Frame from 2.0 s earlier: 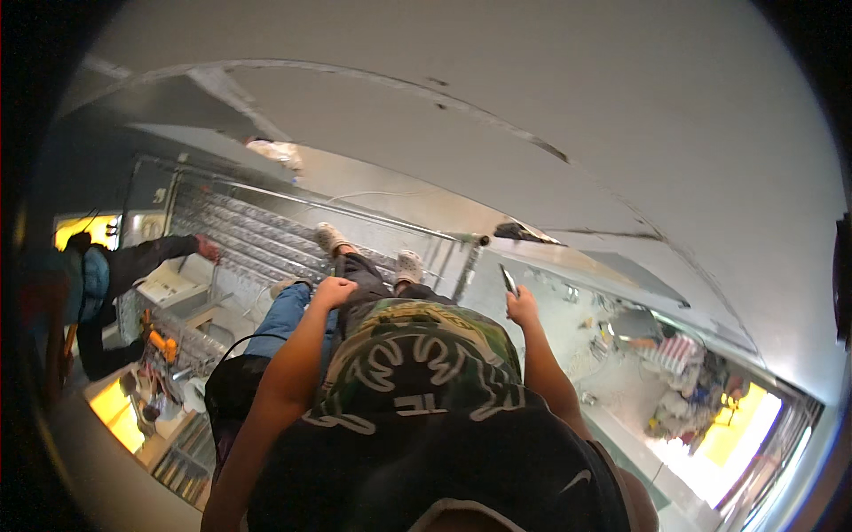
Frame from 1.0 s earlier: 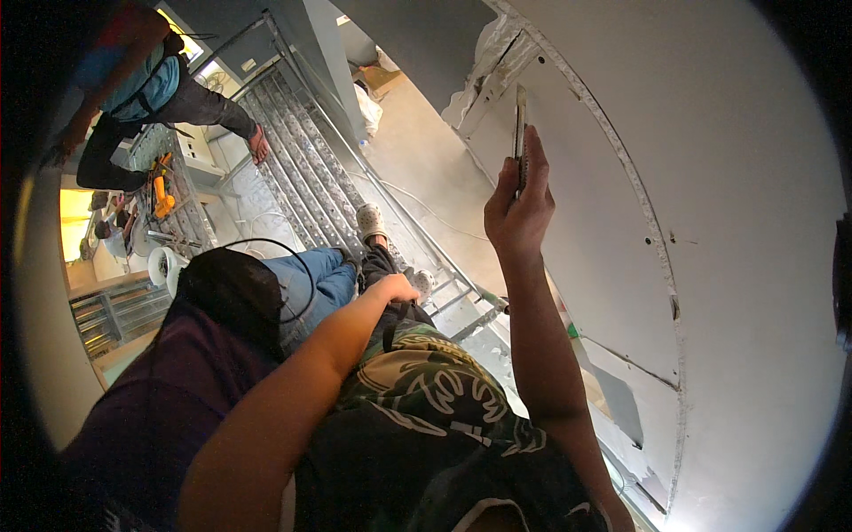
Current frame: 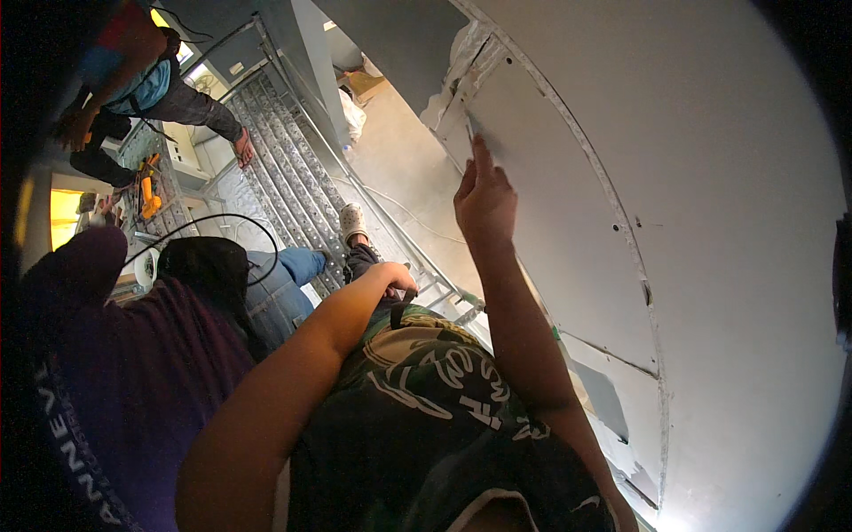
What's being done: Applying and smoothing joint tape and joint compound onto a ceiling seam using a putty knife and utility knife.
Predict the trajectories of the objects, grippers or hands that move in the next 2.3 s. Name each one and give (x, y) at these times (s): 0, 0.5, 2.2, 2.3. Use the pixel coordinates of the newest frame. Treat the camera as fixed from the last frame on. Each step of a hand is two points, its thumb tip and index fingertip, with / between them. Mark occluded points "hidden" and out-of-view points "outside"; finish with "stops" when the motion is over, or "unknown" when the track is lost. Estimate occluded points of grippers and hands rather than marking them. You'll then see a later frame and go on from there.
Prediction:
silver utility knife: (474, 146) (485, 121) (515, 220) (506, 210)
right hand: (469, 168)/(476, 141) (480, 141)/(494, 109) (509, 245)/(521, 210) (500, 230)/(517, 192)

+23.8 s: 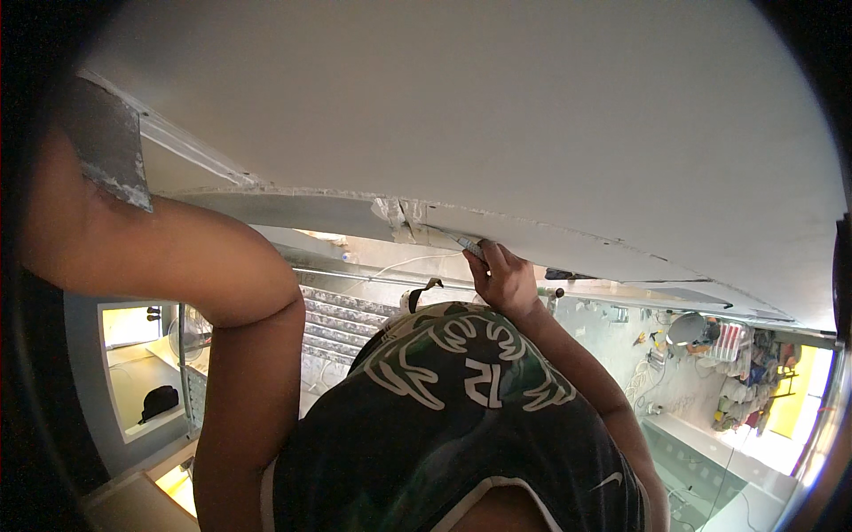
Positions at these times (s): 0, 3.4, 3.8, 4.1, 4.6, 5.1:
silver utility knife: (473, 249) (480, 271) (485, 288) (484, 261) (475, 252) (512, 273)
putty knife with black and yellow handle: hidden hidden (119, 143) (212, 181) (277, 203) (398, 239)
right hand: (472, 254)/(482, 250) (482, 277)/(492, 278) (481, 297)/(487, 290) (479, 270)/(484, 255) (471, 258)/(477, 246) (493, 272)/(505, 272)

